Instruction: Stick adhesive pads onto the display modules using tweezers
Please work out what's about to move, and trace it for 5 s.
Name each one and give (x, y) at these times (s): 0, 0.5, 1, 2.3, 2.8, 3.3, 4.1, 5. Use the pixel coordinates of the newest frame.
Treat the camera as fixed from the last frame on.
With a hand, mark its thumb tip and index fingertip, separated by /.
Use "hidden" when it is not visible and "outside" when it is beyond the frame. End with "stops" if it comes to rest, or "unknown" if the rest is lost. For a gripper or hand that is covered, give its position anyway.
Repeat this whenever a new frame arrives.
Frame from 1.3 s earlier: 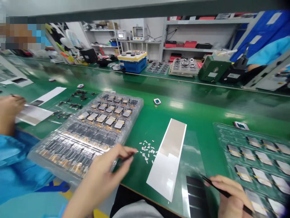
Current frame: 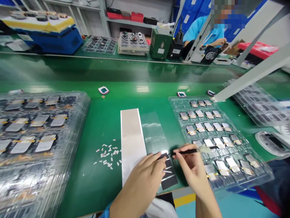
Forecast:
black tweezers: (194, 151) (193, 151) (199, 151) (179, 168) (179, 166) (179, 167) (181, 169) (186, 171)
display module: (161, 159) (161, 157) (161, 157) (140, 155) (140, 155) (140, 155) (140, 158) (142, 157)
left hand: (161, 171)/(168, 169) (161, 171)/(168, 170) (161, 172)/(167, 172) (141, 157)/(143, 135) (140, 157)/(143, 135) (139, 156)/(145, 136) (141, 158)/(146, 137) (140, 159)/(146, 141)
right hand: (178, 151)/(181, 150) (178, 151)/(180, 150) (183, 150)/(188, 150) (157, 159)/(164, 164) (157, 158)/(164, 161) (156, 159)/(163, 162) (158, 162)/(165, 166) (165, 162)/(168, 165)

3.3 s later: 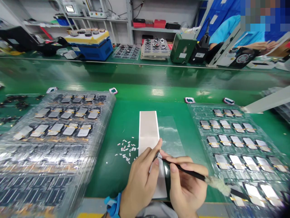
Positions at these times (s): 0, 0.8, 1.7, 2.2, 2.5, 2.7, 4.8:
black tweezers: (200, 177) (204, 180) (210, 183) (214, 155) (226, 107) (218, 106) (180, 183)
display module: (157, 156) (157, 159) (159, 158) (186, 150) (215, 111) (207, 111) (209, 112)
display module: (85, 130) (85, 130) (85, 130) (85, 130) (85, 130) hidden (151, 163)
left hand: (156, 157)/(163, 139) (157, 159)/(164, 140) (157, 160)/(164, 144) (167, 182)/(163, 147) unknown
right hand: (174, 164)/(183, 168) (177, 167)/(185, 172) (185, 168)/(190, 172) (195, 146)/(197, 154) (215, 105)/(217, 105) (212, 108)/(212, 110) (157, 190)/(164, 173)

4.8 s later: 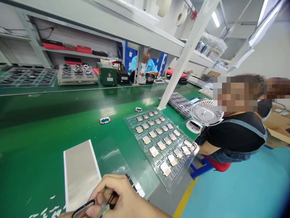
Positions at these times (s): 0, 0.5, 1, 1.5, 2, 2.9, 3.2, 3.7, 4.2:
black tweezers: (110, 203) (141, 162) (143, 157) (145, 159) (146, 159) (145, 157) (149, 155) (133, 173) (121, 184)
display module: (84, 209) (101, 210) (120, 185) (122, 181) (122, 181) (120, 181) (120, 181) (97, 197) (87, 194)
left hand: (98, 202)/(94, 201) (96, 217)/(100, 217) (126, 206)/(129, 197) (127, 197)/(132, 191) (127, 196)/(131, 195) (126, 196)/(131, 191) (126, 196)/(132, 189) (97, 196)/(102, 192) (86, 197)/(90, 168)
right hand: outside/(95, 207) (132, 164)/(122, 179) (133, 163)/(134, 161) (135, 166)/(137, 165) (135, 166)/(136, 165) (134, 166)/(137, 165) (140, 159)/(144, 158) (119, 179)/(123, 177) (102, 189)/(105, 189)

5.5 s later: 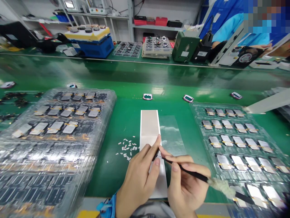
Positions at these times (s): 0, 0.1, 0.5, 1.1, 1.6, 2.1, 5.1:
display module: (156, 155) (156, 155) (156, 155) (156, 154) (156, 156) (156, 157) (200, 111)
display module: (70, 128) (70, 128) (70, 128) (70, 128) (70, 128) (70, 128) (125, 213)
left hand: (157, 158)/(161, 136) (157, 158)/(162, 136) (157, 158)/(162, 137) (156, 158)/(162, 136) (156, 158)/(162, 136) (155, 157)/(163, 137) (131, 196)/(131, 201)

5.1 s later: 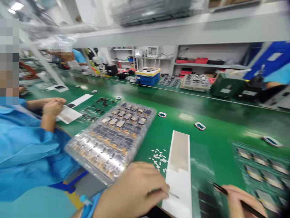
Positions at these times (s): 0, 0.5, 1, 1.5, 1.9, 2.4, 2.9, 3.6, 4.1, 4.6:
black tweezers: hidden (241, 205) (243, 200) (244, 195) outside outside outside (226, 197) (222, 192) (222, 192)
display module: (164, 193) (175, 157) (176, 163) (183, 180) (209, 197) (211, 196) (198, 185) (181, 169) (181, 167) (181, 166)
left hand: (169, 185)/(168, 190) (170, 160)/(169, 165) (172, 166)/(172, 171) (184, 193)/(188, 198) outside outside (210, 204)/(213, 211) (180, 169)/(190, 158) (182, 171)/(187, 152) (182, 170)/(187, 152)

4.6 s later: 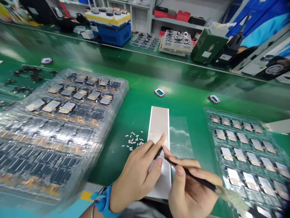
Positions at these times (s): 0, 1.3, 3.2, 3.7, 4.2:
black tweezers: (210, 186) (207, 186) (199, 184) (191, 175) (185, 168)
display module: (159, 154) (158, 154) (62, 170) (61, 177) (61, 177)
display module: (68, 108) (68, 108) (68, 108) (68, 108) (59, 106)
left hand: (160, 157)/(166, 134) (159, 157)/(166, 134) (59, 174)/(63, 172) (50, 116)/(62, 111) (63, 116)/(65, 110)
right hand: (180, 164)/(194, 172) (176, 164)/(189, 173) (180, 169)/(198, 182) unknown

